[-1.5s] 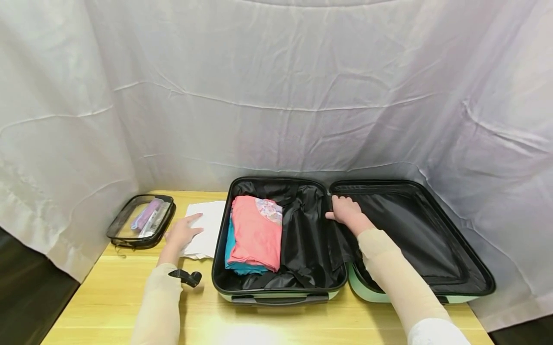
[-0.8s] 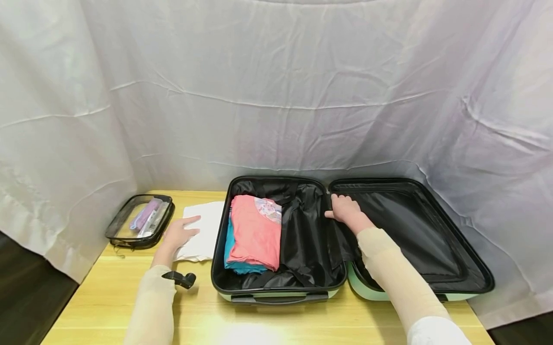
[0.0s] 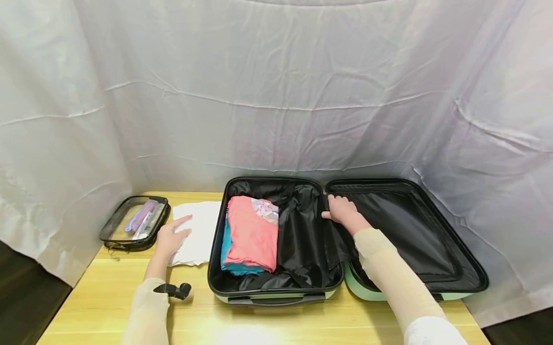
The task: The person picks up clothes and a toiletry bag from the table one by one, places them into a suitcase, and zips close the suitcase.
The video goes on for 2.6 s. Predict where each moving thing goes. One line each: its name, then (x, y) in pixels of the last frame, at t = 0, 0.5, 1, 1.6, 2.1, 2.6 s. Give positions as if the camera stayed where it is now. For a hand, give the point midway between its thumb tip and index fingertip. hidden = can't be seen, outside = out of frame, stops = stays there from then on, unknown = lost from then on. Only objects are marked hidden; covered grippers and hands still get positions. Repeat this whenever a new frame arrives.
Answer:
folded white shirt: (194, 232) (192, 227) (191, 220) (188, 207) (189, 195) hidden
left hand: (192, 221) (189, 216) (187, 208) (182, 195) (181, 184) unknown

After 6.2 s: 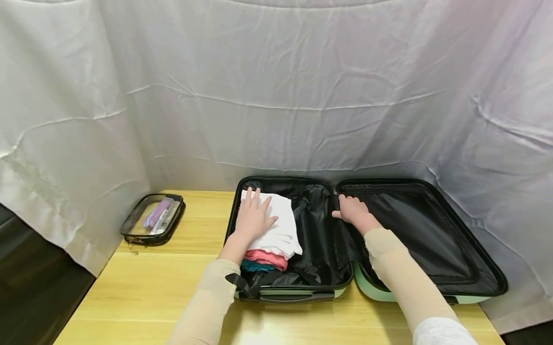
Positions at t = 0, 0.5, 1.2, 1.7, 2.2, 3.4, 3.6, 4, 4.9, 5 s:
left hand: (275, 207) (281, 220) (279, 220) (275, 203) (261, 187) (189, 193) (175, 197) (154, 203) (142, 210) (143, 212)

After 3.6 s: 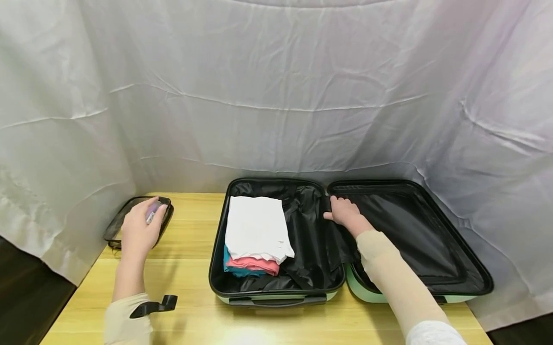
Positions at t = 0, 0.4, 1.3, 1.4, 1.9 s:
left hand: (162, 201) (139, 207) (128, 214) (128, 216) unknown

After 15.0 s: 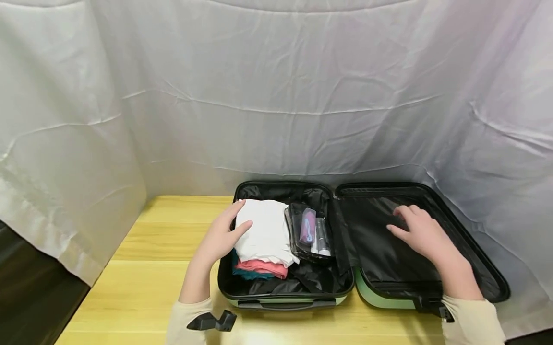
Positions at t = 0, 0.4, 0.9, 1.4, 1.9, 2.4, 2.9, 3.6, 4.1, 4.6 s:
green suitcase lid with black lining: (419, 241) (419, 241) (419, 241) (419, 241) (419, 241) (417, 242) (416, 241) (417, 237) (420, 229) (421, 215)
left hand: (251, 211) (242, 219) (241, 226) unknown
right hand: (392, 221) (426, 228) (451, 249) (471, 276) (486, 287) (477, 290) (479, 287) (484, 273) (489, 260) (488, 248)

